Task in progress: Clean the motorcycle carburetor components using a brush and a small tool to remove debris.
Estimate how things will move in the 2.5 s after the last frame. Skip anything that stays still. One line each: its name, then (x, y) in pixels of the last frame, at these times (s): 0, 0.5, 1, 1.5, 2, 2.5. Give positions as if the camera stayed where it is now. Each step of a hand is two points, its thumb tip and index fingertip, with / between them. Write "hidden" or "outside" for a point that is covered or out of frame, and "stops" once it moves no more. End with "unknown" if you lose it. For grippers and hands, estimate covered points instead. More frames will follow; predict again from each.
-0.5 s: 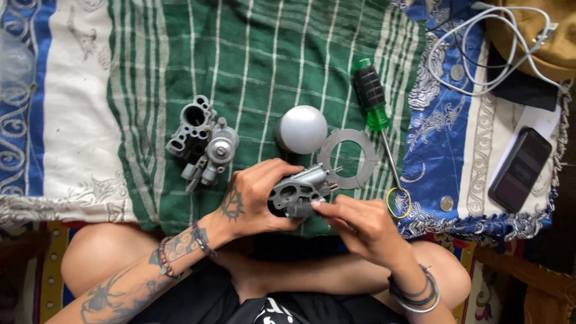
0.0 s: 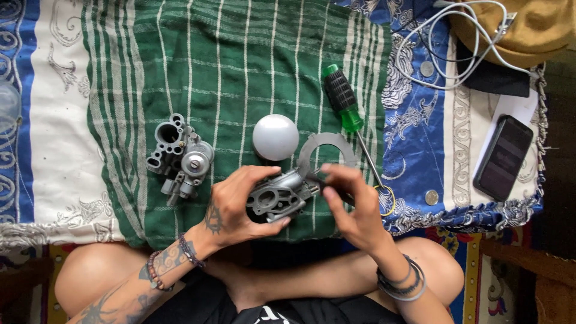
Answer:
grey metal carburetor: (281, 196) (289, 195) (268, 197) (266, 201) (267, 202) (271, 198)
black brush: hidden hidden (219, 201) (236, 213) (230, 209) (237, 208)
left hand: (289, 215)/(279, 170) (308, 228)/(281, 194) (225, 223)/(194, 191) (241, 227)/(220, 199) (234, 219)/(215, 193) (240, 216)/(221, 189)
right hand: (328, 190)/(326, 167) (306, 226)/(312, 213) (267, 229)/(273, 177) (264, 226)/(271, 177) (261, 226)/(271, 179) (256, 225)/(266, 174)

